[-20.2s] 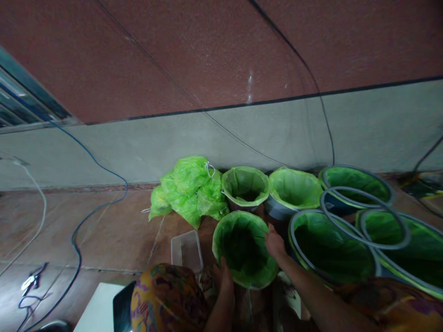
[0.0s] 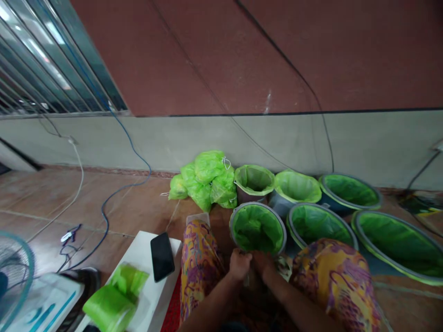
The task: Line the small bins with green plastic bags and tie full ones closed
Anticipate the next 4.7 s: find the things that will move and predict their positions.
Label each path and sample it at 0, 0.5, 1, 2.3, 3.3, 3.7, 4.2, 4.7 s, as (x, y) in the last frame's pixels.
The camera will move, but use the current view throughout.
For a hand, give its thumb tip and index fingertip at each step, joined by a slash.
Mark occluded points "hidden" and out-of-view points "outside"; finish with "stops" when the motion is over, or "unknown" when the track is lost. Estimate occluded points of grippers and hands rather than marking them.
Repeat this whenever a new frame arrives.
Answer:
small bin with green liner: (258, 231) (253, 225) (258, 222) stops
grey plastic bin ring: (258, 230) (253, 223) (258, 220) stops
black smartphone: (162, 256) (162, 256) (162, 256) (223, 248) (239, 248) stops
right hand: (255, 257)/(249, 255) (257, 251)/(251, 249) (260, 245)/(252, 240) (236, 235)/(217, 235) (252, 243)/(245, 256) (251, 247)/(247, 259) unknown

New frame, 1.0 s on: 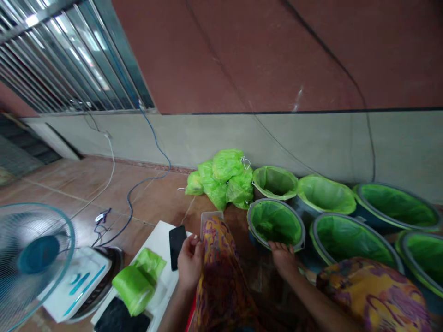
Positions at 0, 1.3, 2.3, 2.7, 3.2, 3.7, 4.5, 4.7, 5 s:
black smartphone: (178, 247) (240, 249) (255, 251) stops
right hand: (276, 251)/(268, 244) (256, 237)/(235, 235) (272, 248)/(263, 260) (269, 252)/(265, 264) unknown

